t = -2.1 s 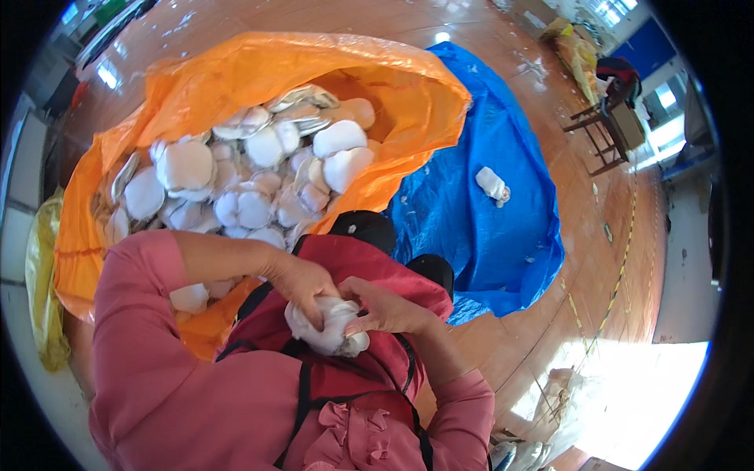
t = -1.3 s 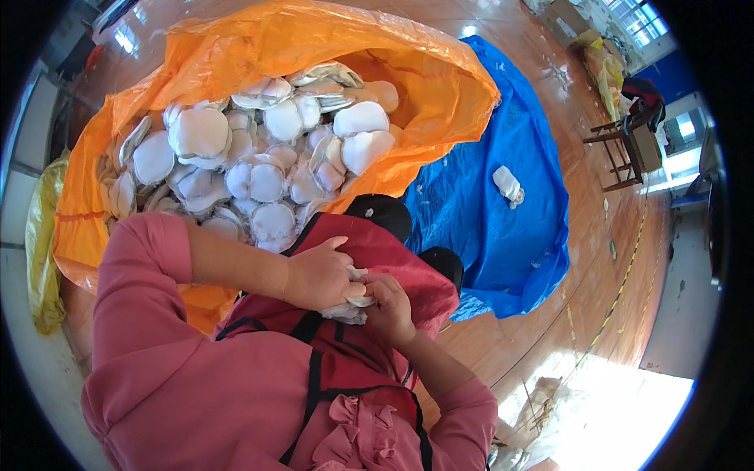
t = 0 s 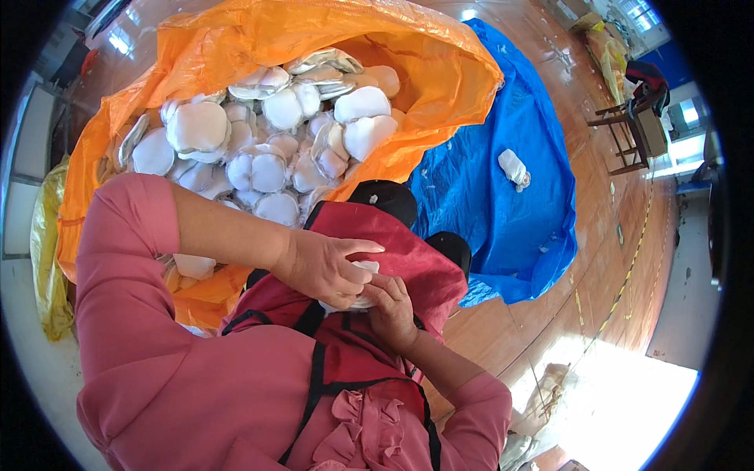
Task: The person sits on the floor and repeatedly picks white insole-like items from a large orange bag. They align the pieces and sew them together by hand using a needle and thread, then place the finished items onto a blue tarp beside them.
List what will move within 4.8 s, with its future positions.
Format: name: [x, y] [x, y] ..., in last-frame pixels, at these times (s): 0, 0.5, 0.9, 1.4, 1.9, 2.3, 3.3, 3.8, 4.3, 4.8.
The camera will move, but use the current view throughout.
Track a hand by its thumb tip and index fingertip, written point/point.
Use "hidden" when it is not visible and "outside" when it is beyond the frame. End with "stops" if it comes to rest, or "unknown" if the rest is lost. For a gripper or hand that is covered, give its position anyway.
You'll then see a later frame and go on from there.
bundle of white fabric pads: [356, 288] [353, 288] [371, 299] [383, 305] [387, 305] [388, 307] [372, 261] [386, 245] [378, 262] [373, 249]
left hand: [338, 292]/[345, 294] [325, 291]/[340, 288] [350, 303]/[386, 295] [355, 311]/[392, 277] [374, 298]/[395, 277] [392, 307]/[406, 283] [436, 211]/[419, 209] [395, 221]/[397, 201] [354, 285]/[407, 241] [376, 256]/[379, 212]
right hand: [371, 301]/[360, 287] [372, 303]/[365, 292] [397, 300]/[388, 288] [398, 304]/[391, 301] [406, 310]/[408, 307] [398, 315]/[389, 306] [368, 271]/[357, 258] [394, 255]/[388, 247] [389, 261]/[383, 260] [398, 249]/[393, 238]

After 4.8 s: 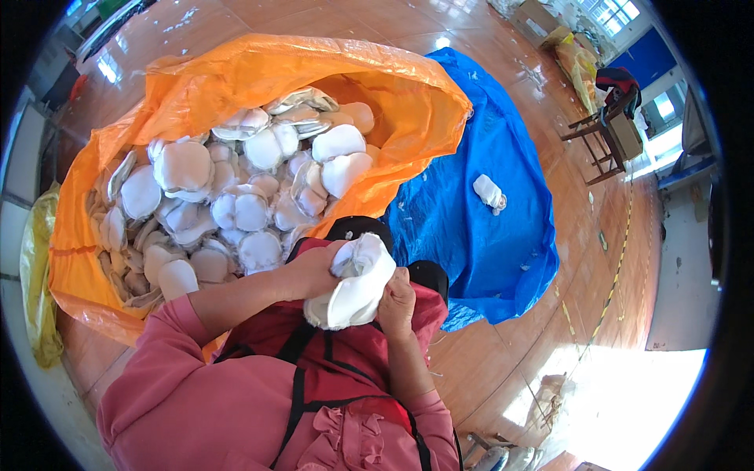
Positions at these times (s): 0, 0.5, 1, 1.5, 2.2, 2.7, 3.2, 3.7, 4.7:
bundle of white fabric pads: [352, 283] [349, 286] [331, 285] [331, 273] [325, 255] [321, 248] [325, 246] [333, 247] [324, 261]
left hand: [355, 289]/[356, 247] [343, 296]/[350, 272] [322, 290]/[313, 282] [327, 256]/[328, 246] [343, 233]/[337, 219] [327, 223]/[317, 221] [340, 227]/[336, 214] [337, 240]/[337, 235] [330, 239]/[338, 236]
right hand: [376, 281]/[371, 271] [368, 281]/[365, 265] [349, 277]/[340, 255] [359, 277]/[368, 272] [350, 249]/[362, 249] [327, 254]/[343, 256] stops

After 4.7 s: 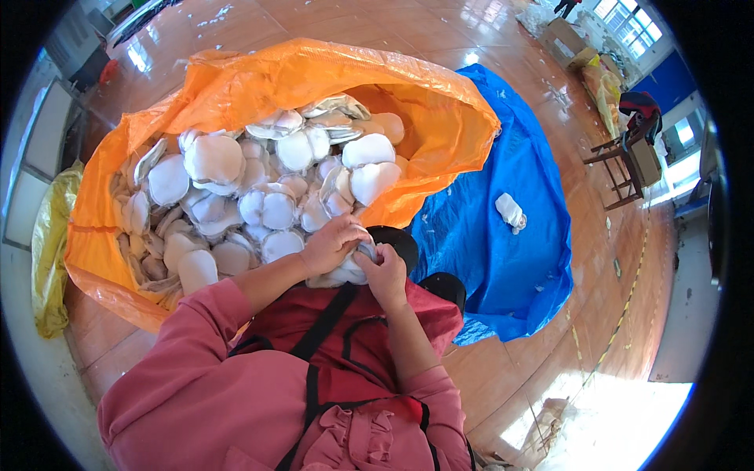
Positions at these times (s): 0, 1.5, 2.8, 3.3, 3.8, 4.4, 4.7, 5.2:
bundle of white fabric pads: [349, 265] [372, 268] [358, 294] [359, 289] [359, 287] [367, 282] stops
left hand: [357, 244]/[365, 241] [368, 282]/[374, 241] [380, 298]/[378, 251] [374, 272]/[367, 255] [368, 278]/[366, 257] [373, 278]/[374, 258] [374, 274]/[380, 255] [384, 264]/[385, 251]
right hand: [357, 256]/[372, 259] [380, 244]/[383, 252] [381, 301]/[389, 275] [377, 281]/[391, 273] [379, 281]/[391, 275] [388, 277]/[394, 270] [390, 275]/[395, 267] [398, 270]/[397, 260]

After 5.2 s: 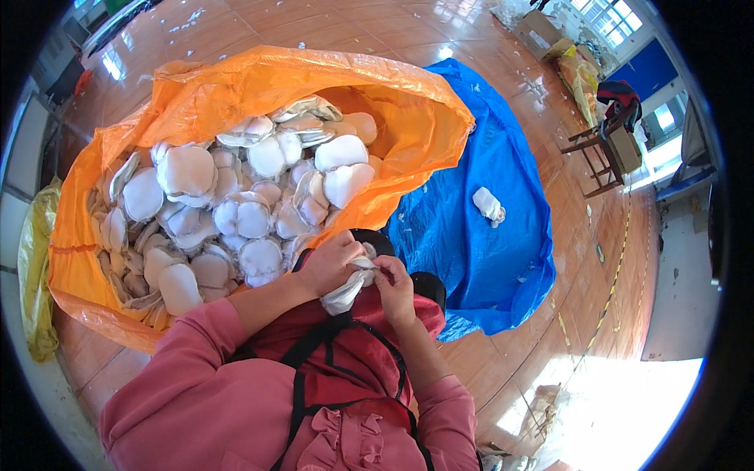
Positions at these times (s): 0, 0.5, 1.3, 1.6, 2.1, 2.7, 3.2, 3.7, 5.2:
bundle of white fabric pads: [350, 284] [348, 282] [345, 282] [340, 303] [330, 321] [329, 330] [331, 336] [329, 335] [329, 310]
left hand: [361, 268]/[361, 256] [360, 262]/[356, 253] [354, 266]/[353, 254] [348, 289]/[352, 279] [341, 307]/[349, 295] [346, 319]/[351, 296] [330, 322]/[337, 311] [351, 318]/[342, 303] [350, 324]/[355, 312]
right hand: [375, 273]/[374, 264] [375, 273]/[372, 261] [368, 269]/[364, 259] [382, 268]/[382, 250] [368, 293]/[353, 286] [362, 298]/[354, 299] [352, 303]/[344, 310] [354, 297]/[348, 306] [364, 289]/[358, 303]

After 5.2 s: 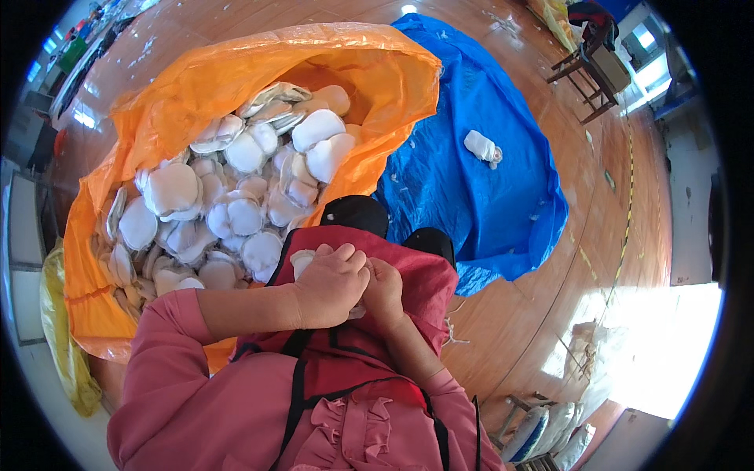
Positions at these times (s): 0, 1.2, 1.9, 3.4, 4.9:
bundle of white fabric pads: [330, 286] [322, 284] [321, 279] [340, 299] [345, 307]
left hand: [352, 297]/[354, 283] [342, 312]/[354, 301] [326, 278]/[326, 249] [333, 292]/[331, 272] [333, 319]/[339, 305]
right hand: [361, 257]/[361, 273] [350, 265]/[343, 272] [346, 266]/[347, 248] [348, 266]/[350, 263] [344, 278]/[348, 276]

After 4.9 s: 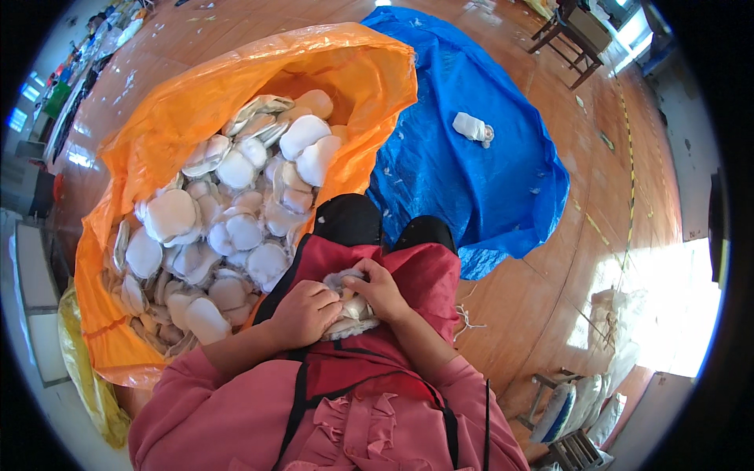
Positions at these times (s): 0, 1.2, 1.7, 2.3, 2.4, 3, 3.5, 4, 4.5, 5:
bundle of white fabric pads: [349, 307] [348, 313] [352, 312] [353, 313] [353, 313] [363, 316] [365, 315] [356, 266] [337, 261] [330, 266]
left hand: [338, 321]/[341, 306] [333, 317]/[338, 312] [333, 317]/[341, 311] [335, 317]/[339, 312] [336, 314]/[339, 310] [347, 315]/[353, 313] [348, 309]/[358, 307] [353, 306]/[372, 252] [348, 271]/[351, 255] [342, 282]/[351, 268]
right hand: [344, 279]/[349, 276] [342, 297]/[335, 287] [341, 289]/[338, 278] [349, 291]/[353, 289] [351, 287]/[354, 287] [357, 296]/[370, 292] [379, 283]/[385, 299] [378, 246]/[374, 262] [354, 266]/[360, 267] [359, 277]/[360, 288]

